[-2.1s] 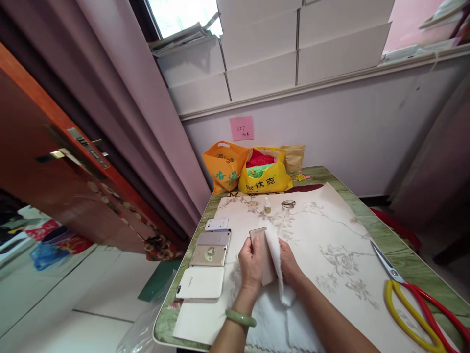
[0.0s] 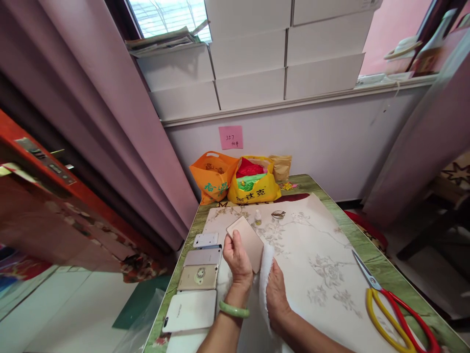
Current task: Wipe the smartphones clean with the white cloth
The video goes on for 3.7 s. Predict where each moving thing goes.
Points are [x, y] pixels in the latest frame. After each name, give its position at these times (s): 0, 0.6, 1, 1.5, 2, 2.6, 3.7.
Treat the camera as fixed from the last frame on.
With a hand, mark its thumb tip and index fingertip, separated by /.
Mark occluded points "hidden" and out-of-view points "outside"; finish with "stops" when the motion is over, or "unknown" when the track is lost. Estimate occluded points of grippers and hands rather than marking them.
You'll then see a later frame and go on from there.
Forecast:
rose-gold smartphone: [247, 244] [261, 260] [260, 270] [249, 249] [256, 264] [251, 245] [261, 284]
white cloth: [265, 286] [285, 292] [287, 296] [259, 292] [267, 288] [271, 281] [294, 304]
left hand: [236, 232]/[241, 234] [254, 265]/[259, 272] [259, 252]/[257, 263] [244, 238]/[244, 251] [254, 250]/[249, 263] [248, 246]/[248, 248] [261, 270]/[260, 279]
right hand: [261, 257]/[256, 250] [276, 237]/[270, 240] [266, 234]/[265, 245] [257, 265]/[253, 276] [265, 251]/[258, 260] [270, 252]/[261, 252] [278, 241]/[275, 250]

